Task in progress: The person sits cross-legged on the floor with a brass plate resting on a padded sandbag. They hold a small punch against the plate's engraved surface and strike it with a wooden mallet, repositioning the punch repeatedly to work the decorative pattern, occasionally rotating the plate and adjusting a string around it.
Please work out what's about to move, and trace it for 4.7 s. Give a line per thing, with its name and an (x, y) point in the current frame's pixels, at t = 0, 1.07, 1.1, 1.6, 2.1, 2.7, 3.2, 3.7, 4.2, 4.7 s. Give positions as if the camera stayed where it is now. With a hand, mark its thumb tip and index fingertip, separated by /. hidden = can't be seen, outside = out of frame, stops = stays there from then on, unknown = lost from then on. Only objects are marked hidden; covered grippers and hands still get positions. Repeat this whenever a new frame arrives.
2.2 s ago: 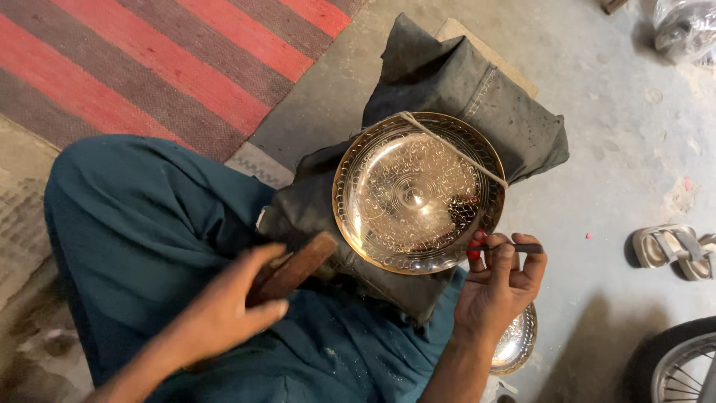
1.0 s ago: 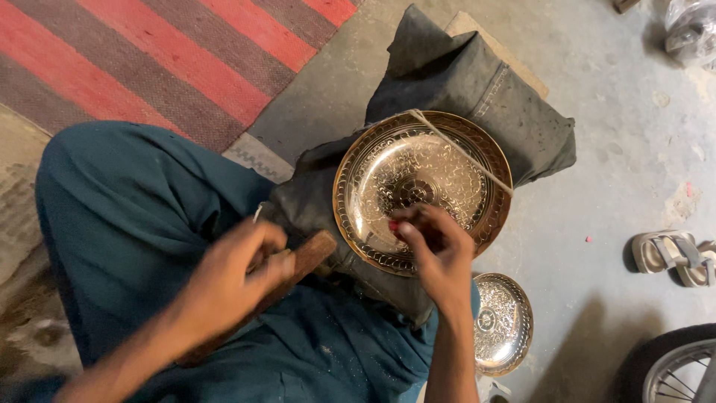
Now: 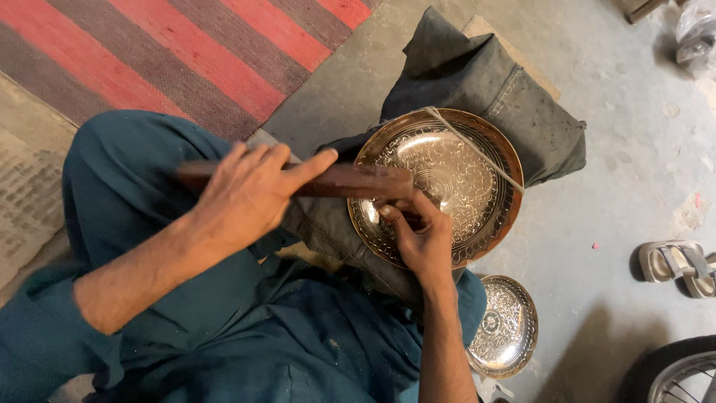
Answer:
dark wooden mallet stick: (295, 179) (295, 174) (298, 172) (302, 174) (300, 168) (300, 168) (303, 169) (308, 177) (331, 159) (295, 151)
small metal punch: (386, 204) (386, 202) (388, 200) (389, 200) (390, 201) (390, 200) (392, 198) (405, 202) stops
left hand: (286, 188)/(331, 142) (292, 181)/(327, 137) (288, 178)/(328, 139) (295, 182)/(324, 138) (291, 173)/(326, 136) (291, 175)/(326, 135) (293, 181)/(326, 135) (292, 201)/(316, 149) (307, 180)/(348, 126) (288, 155)/(338, 126)
right hand: (386, 210)/(388, 195) (386, 207)/(391, 190) (386, 207)/(390, 192) (387, 205)/(393, 187) (385, 206)/(389, 191) (389, 206)/(391, 189) (387, 206)/(389, 189) (399, 208)/(405, 191) stops

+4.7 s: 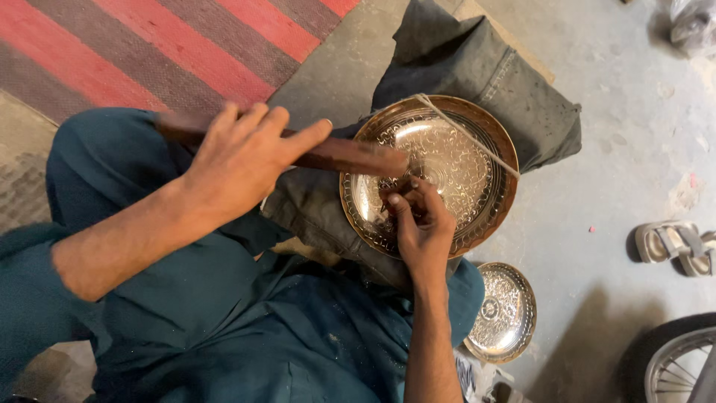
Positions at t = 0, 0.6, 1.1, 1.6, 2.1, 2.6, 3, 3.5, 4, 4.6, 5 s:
dark wooden mallet stick: (284, 144) (318, 154) (301, 157) (308, 151) (304, 154) (307, 148) (303, 150) (327, 147) (303, 140) (335, 145) (313, 146)
left hand: (279, 149)/(328, 118) (301, 179)/(337, 119) (295, 162)/(339, 124) (297, 157)/(337, 121) (296, 163)/(333, 120) (295, 152)/(337, 119) (288, 177)/(314, 120) (302, 161)/(354, 116) (290, 143)/(342, 110) (311, 165)/(355, 111) (309, 144)/(356, 122)

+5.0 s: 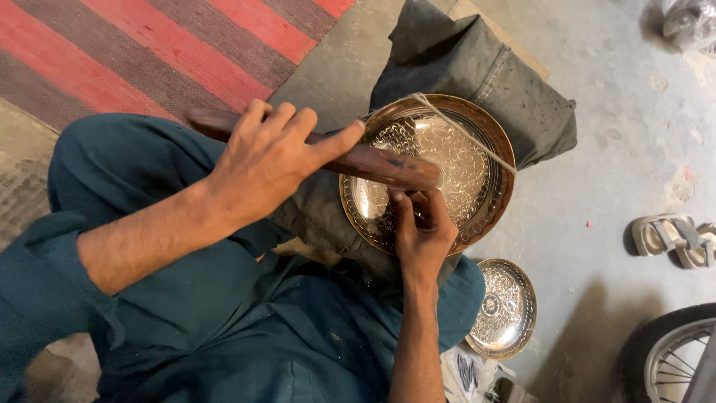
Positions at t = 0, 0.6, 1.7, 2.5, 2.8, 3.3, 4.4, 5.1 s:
dark wooden mallet stick: (313, 148) (312, 148) (296, 151) (266, 282) (266, 282) (266, 282) (286, 185) (298, 170)
small metal punch: (405, 193) (406, 194) (410, 190) (516, 217) (496, 214) (411, 208) (382, 197) (384, 191)
left hand: (309, 146)/(355, 123) (309, 152)/(348, 124) (283, 159)/(325, 125) (340, 193)/(330, 180) (367, 126)/(369, 119) (302, 236)/(293, 208) (286, 200)/(313, 142) (291, 200)/(308, 133)
right hand: (398, 195)/(408, 182) (401, 195)/(406, 186) (404, 194)/(410, 179) (513, 216)/(523, 206) (486, 216)/(494, 205) (403, 212)/(406, 194) (380, 205)/(382, 181) (382, 200)/(385, 180)

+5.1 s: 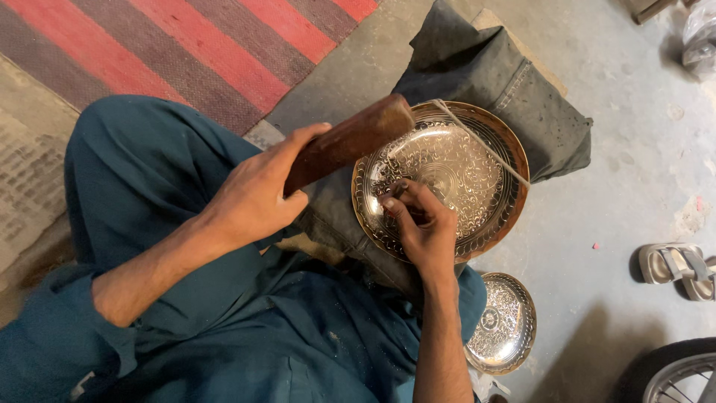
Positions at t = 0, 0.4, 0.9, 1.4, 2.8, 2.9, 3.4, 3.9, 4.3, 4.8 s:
dark wooden mallet stick: (310, 165) (314, 168) (300, 173) (315, 166) (312, 173) (316, 169) (305, 153) (331, 156) (317, 160) (333, 151)
small metal punch: (393, 195) (392, 195) (393, 196) (392, 195) (405, 199) stops
left hand: (299, 195)/(323, 130) (295, 182)/(332, 140) (298, 187)/(331, 141) (296, 187)/(330, 138) (299, 196)/(331, 143) (302, 194)/(337, 140) (296, 155)/(349, 131) (316, 183)/(351, 122) (308, 160)/(356, 134) (309, 166)/(349, 126)
right hand: (390, 203)/(395, 184) (390, 202)/(395, 187) (390, 202)/(394, 188) (389, 203)/(394, 184) (399, 204)/(408, 185) (398, 204)/(405, 188) (400, 206)/(409, 186) stops

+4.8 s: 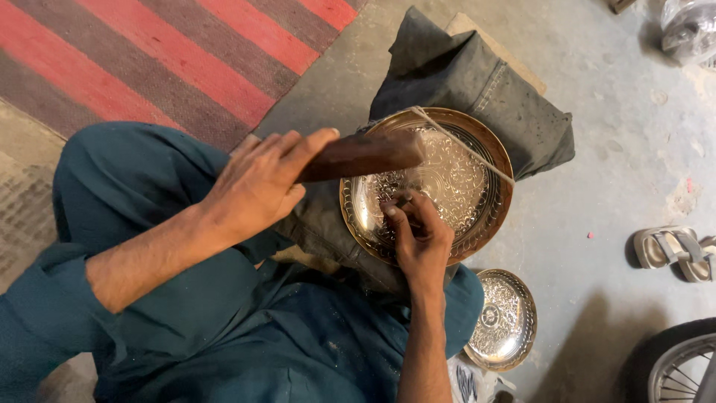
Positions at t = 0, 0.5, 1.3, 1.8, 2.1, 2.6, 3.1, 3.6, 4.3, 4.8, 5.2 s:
dark wooden mallet stick: (319, 162) (302, 167) (298, 168) (326, 158) (344, 147) (325, 169) (333, 165) (324, 162) (329, 163) (316, 154) (320, 165)
small metal punch: (398, 201) (400, 205) (412, 201) (406, 207) (402, 208) (407, 206) (407, 207) (406, 207) (407, 206) stops
left hand: (298, 178)/(334, 137) (294, 171)/(334, 137) (287, 191)/(310, 138) (304, 174)/(353, 127) (317, 157)/(367, 126) (304, 191)/(349, 137) (319, 174)/(366, 130) (317, 162)/(363, 135) (316, 172)/(357, 133) (314, 163)/(359, 133) (301, 189)/(337, 139)
right hand: (392, 208)/(400, 189) (390, 209)/(400, 186) (404, 209)/(412, 190) (399, 213)/(410, 195) (395, 214)/(407, 197) (399, 210)/(412, 195) (398, 212)/(412, 195) (399, 209)/(407, 198) (402, 210)/(411, 196) (398, 212)/(405, 201) (405, 216)/(412, 201)

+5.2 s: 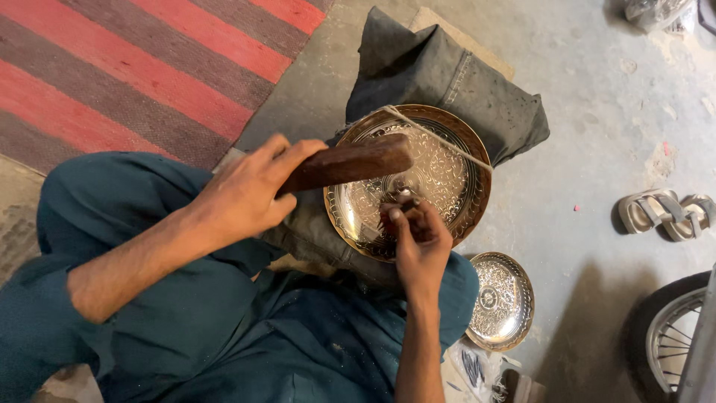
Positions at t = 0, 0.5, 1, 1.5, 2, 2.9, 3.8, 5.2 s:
dark wooden mallet stick: (304, 172) (306, 175) (324, 164) (314, 173) (307, 169) (308, 166) (304, 163) (257, 296)
large engraved brass plate: (407, 185) (407, 185) (407, 185) (407, 185) (407, 185) (407, 185) (407, 185) (391, 185)
left hand: (289, 197)/(318, 145) (293, 193)/(331, 146) (320, 168)/(366, 142) (297, 190)/(340, 140) (305, 179)/(352, 141) (297, 170)/(345, 142) (292, 168)/(332, 137) (318, 189)/(309, 185)
right hand: (395, 211)/(399, 196) (390, 217)/(401, 201) (388, 217)/(395, 204) (390, 214)/(401, 198) (388, 215)/(397, 209) (389, 214)/(393, 205) (395, 213)/(402, 199) (448, 218)/(460, 210)

